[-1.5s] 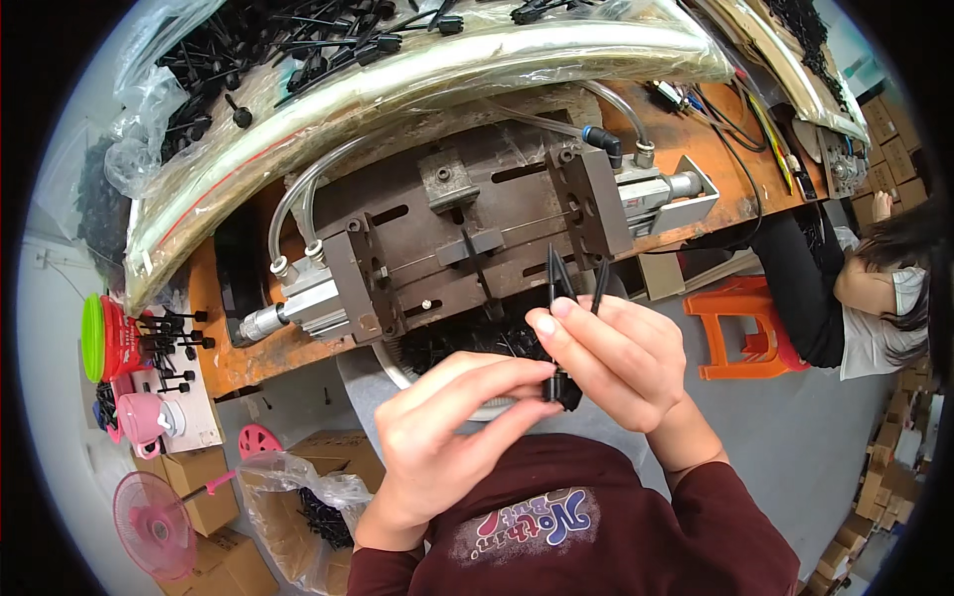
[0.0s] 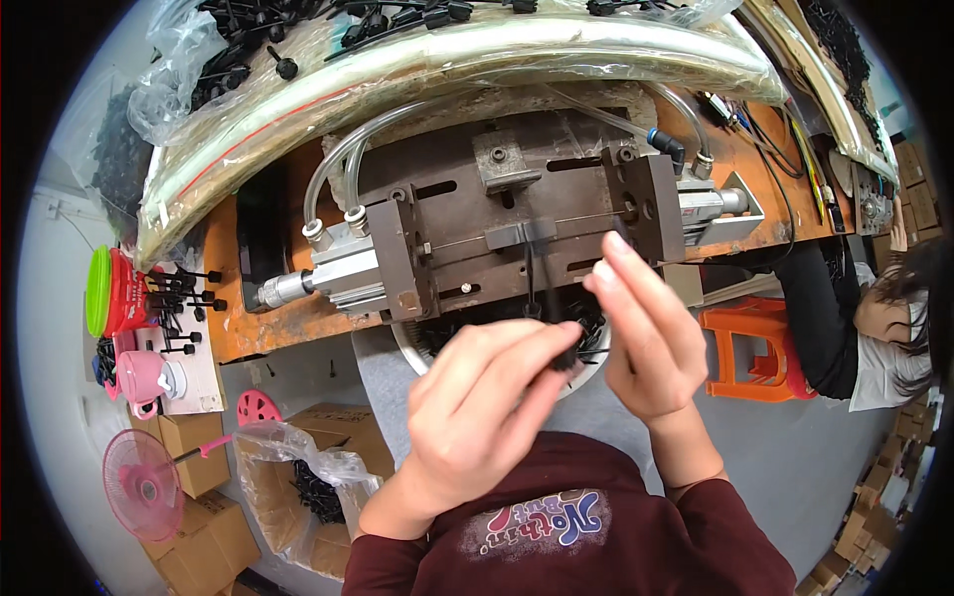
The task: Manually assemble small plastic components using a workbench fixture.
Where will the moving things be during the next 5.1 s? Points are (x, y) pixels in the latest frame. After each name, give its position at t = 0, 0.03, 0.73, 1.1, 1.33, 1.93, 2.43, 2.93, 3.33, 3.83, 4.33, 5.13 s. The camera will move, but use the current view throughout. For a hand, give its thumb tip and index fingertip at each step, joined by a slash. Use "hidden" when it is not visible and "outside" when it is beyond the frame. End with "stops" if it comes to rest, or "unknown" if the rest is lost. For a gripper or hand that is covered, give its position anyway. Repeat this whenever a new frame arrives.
black plastic stem with round head: (552, 302) (532, 276) (516, 224) (531, 324) (500, 359) (508, 390) (514, 399) (455, 374) (65, 288) (502, 428) (512, 435) (513, 437)
black plastic stem with round head: (620, 231) (627, 238) (641, 296) (531, 257) (516, 220) (519, 255) hidden hidden hidden hidden hidden hidden
left hand: (558, 372)/(567, 336) (544, 361)/(554, 324) (532, 316)/(529, 288) (517, 393)/(522, 366) (498, 427)/(490, 399) (505, 460)/(501, 436) (519, 484)/(517, 455) (472, 457)/(464, 429) (123, 313)/(83, 306) (486, 483)/(498, 466) (512, 511)/(503, 483) (504, 506)/(497, 484)
right hand: (603, 308)/(598, 270) (611, 299)/(607, 264) (591, 360)/(625, 317) (561, 325)/(555, 299) (554, 319)/(548, 302) (514, 399)/(505, 382) (504, 418)/(514, 419) (513, 383)/(496, 359) (526, 366)/(520, 362) (524, 349)/(486, 348) (530, 366)/(505, 370) (530, 373)/(517, 371)

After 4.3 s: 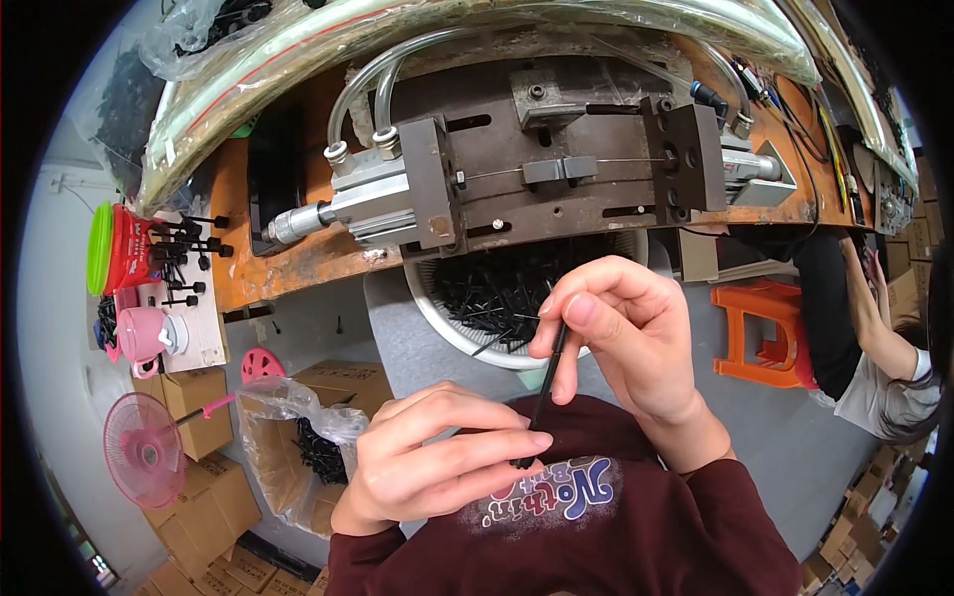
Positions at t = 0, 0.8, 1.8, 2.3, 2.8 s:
right hand: (573, 303)/(545, 308) (574, 311)/(559, 308) (593, 285)/(583, 287) (560, 317)/(550, 314) (546, 355)/(532, 352)

